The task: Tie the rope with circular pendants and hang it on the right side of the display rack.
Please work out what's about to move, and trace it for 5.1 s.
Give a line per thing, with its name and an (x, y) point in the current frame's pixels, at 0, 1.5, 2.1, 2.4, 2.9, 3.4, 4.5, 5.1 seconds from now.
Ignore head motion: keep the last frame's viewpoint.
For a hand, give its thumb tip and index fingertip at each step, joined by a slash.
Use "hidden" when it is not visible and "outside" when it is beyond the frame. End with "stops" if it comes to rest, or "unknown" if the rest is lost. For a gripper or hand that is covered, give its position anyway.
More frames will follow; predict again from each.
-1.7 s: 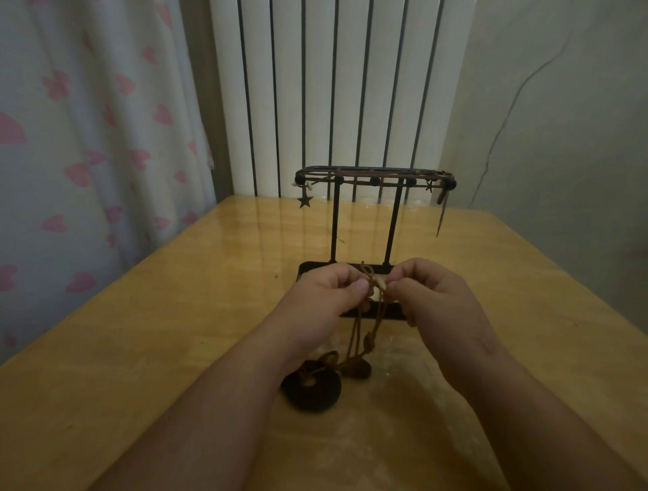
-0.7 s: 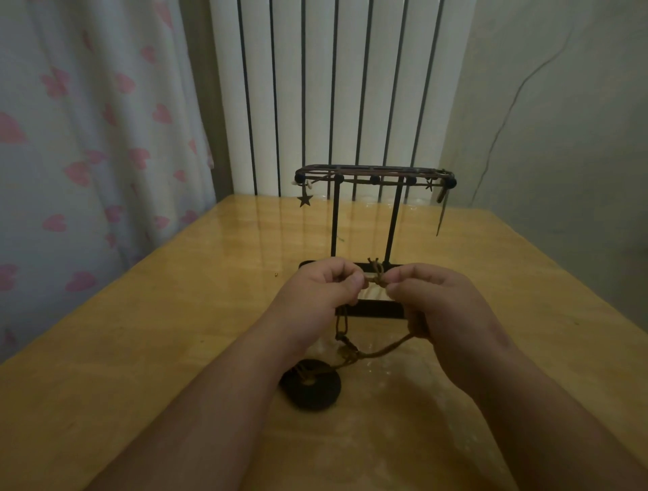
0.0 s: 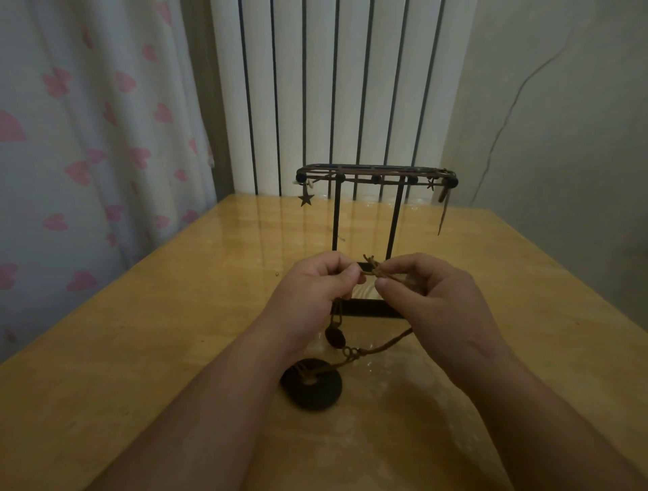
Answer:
left hand: (358, 266)/(366, 284) (361, 263)/(375, 260) (373, 279)/(379, 282) (367, 271)/(376, 282) (364, 271)/(376, 288) (352, 265)/(363, 267) (369, 276)/(375, 292) (363, 273)/(370, 290)
right hand: (377, 275)/(375, 269) (387, 267)/(368, 287) (383, 273)/(369, 299) (379, 271)/(372, 274) (375, 292)/(370, 291) (382, 287)/(374, 293) (378, 277)/(370, 278) (380, 272)/(372, 282)

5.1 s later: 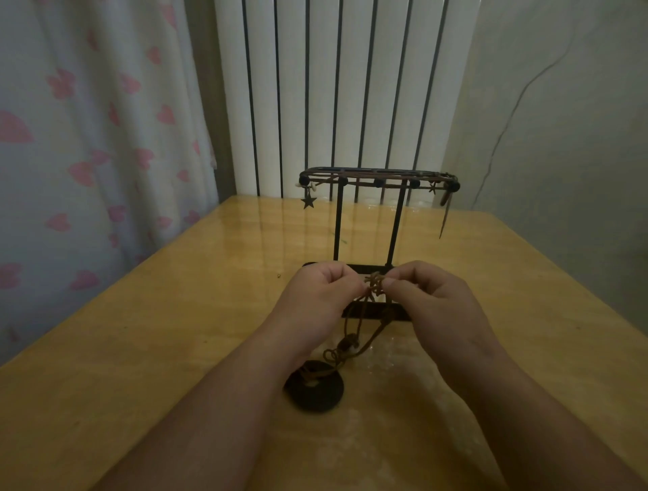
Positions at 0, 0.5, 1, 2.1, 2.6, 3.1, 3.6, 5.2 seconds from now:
brown rope with circular pendants: (342, 353) (343, 356) (345, 355) (341, 355) (338, 354) (339, 353) (339, 362) (303, 356)
left hand: (365, 275)/(372, 293) (371, 276)/(381, 290) (361, 277)/(367, 296) (356, 286)/(366, 296) (343, 274)/(354, 275) (352, 288)/(362, 290) (349, 290)/(363, 287) (312, 269)/(321, 282)
right hand: (383, 275)/(374, 285) (387, 277)/(380, 286) (385, 277)/(377, 282) (379, 284)/(376, 282) (385, 292)/(373, 297) (405, 295)/(406, 279) (375, 282)/(372, 289) (453, 259)/(440, 253)

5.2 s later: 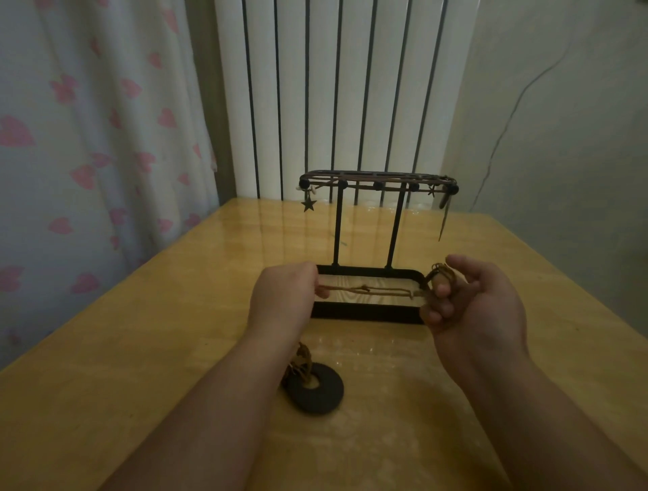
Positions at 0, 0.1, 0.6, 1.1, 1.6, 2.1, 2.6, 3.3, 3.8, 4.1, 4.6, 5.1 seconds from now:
brown rope with circular pendants: (303, 358) (300, 360) (298, 360) (323, 357) (323, 351) (320, 350) (320, 347) (322, 344) (322, 344) (324, 341) stops
left hand: (312, 272)/(321, 284) (295, 268)/(303, 281) (285, 265)/(291, 277) (364, 300)/(384, 312) (338, 291)/(357, 290) (348, 293)/(363, 292) (353, 291)/(366, 265) (353, 292)/(364, 291) (365, 290)/(372, 302) (364, 280)/(372, 285) (352, 284)/(360, 277) (360, 290)/(369, 286)
right hand: (452, 262)/(439, 255) (456, 265)/(441, 253) (471, 266)/(436, 250) (427, 267)/(425, 250) (425, 261)/(438, 251) (422, 267)/(425, 269) (404, 275)/(394, 265) (394, 273)/(387, 281) (386, 278)/(381, 279) (397, 273)/(393, 274) (381, 283)/(372, 281) (372, 287)/(368, 286)

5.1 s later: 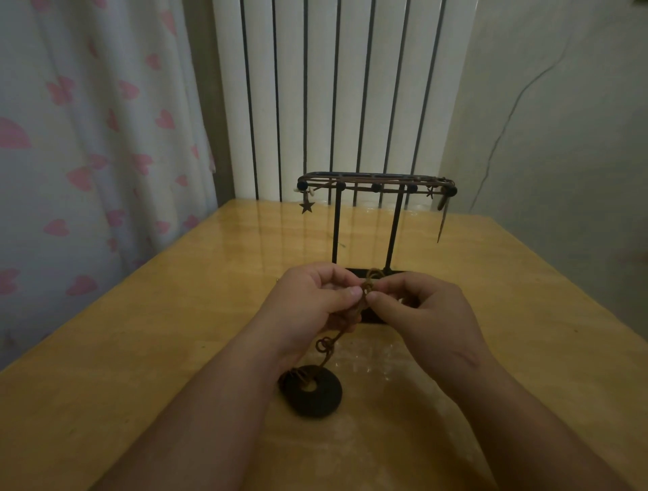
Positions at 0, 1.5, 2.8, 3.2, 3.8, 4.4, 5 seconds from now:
left hand: (358, 293)/(367, 289) (347, 266)/(363, 277) (364, 275)/(376, 293) (360, 274)/(371, 290) (366, 278)/(371, 287) (361, 273)/(372, 289) (361, 276)/(370, 291)
right hand: (370, 290)/(366, 289) (380, 288)/(369, 292) (380, 282)/(366, 305) (369, 292)/(366, 278) (373, 288)/(372, 280) (372, 286)/(370, 277) (380, 289)/(378, 264)

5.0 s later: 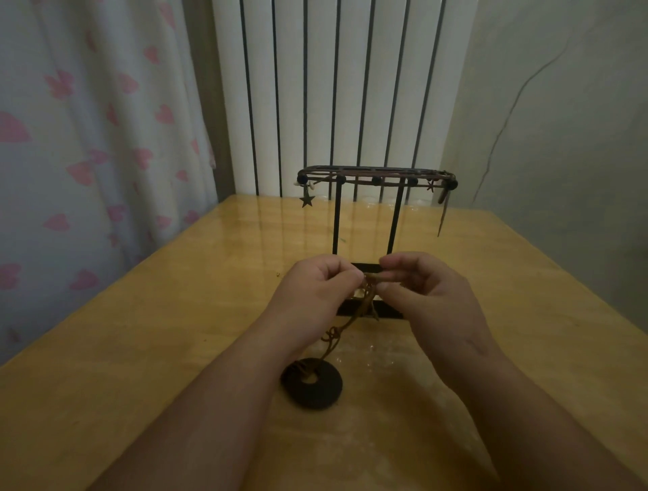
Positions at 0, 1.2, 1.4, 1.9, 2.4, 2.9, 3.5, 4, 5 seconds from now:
brown rope with circular pendants: (333, 335) (336, 333) (339, 334) (331, 316) (335, 314) (338, 317) (342, 315) (343, 316) (352, 316)
left hand: (362, 269)/(370, 283) (356, 273)/(365, 281) (362, 273)/(376, 277) (323, 262)/(337, 258) (345, 273)/(355, 274) (347, 274)/(357, 275) (341, 279)/(354, 277) (345, 277)/(355, 286) (346, 288)/(363, 272)
right hand: (380, 281)/(379, 257) (377, 279)/(368, 288) (380, 278)/(370, 284) (395, 271)/(381, 268) (389, 264)/(379, 283) (364, 289)/(364, 261) (406, 282)/(397, 272) (391, 277)/(390, 267) (429, 252)/(413, 256)

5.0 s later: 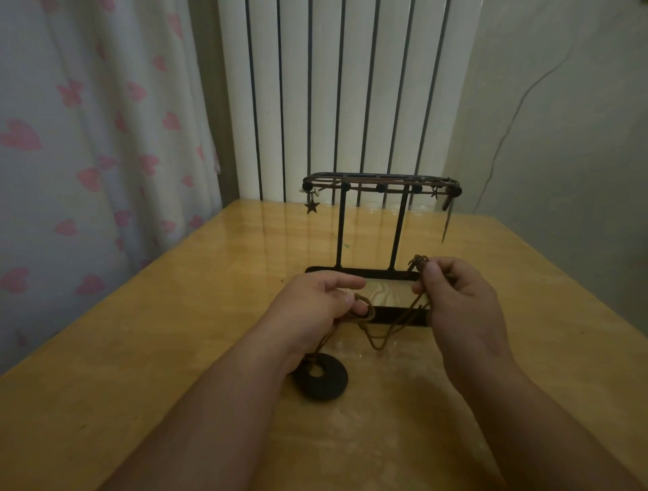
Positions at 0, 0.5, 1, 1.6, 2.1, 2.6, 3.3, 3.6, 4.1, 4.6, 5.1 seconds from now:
brown rope with circular pendants: (356, 322) (343, 329) (348, 327) (360, 343) (381, 338) (376, 357) (400, 359) (373, 366) (406, 369) (406, 369) (401, 367)
left hand: (350, 294)/(368, 278) (352, 286)/(359, 278) (348, 289)/(358, 273) (348, 278)/(364, 271) (333, 275)/(349, 264) (353, 279)/(356, 254) (351, 271)/(367, 275) (346, 261)/(362, 267) (334, 255)/(362, 267) (348, 286)/(357, 264) (339, 282)/(356, 257)
right hand: (434, 259)/(418, 263) (415, 280)/(420, 248) (395, 283)/(386, 277) (376, 319)/(374, 330) (371, 315)/(373, 339) (367, 291)/(362, 286) (415, 294)/(408, 314) (381, 284)/(376, 284) (395, 279)/(385, 287) (403, 280)/(391, 288) (389, 280)/(373, 285)

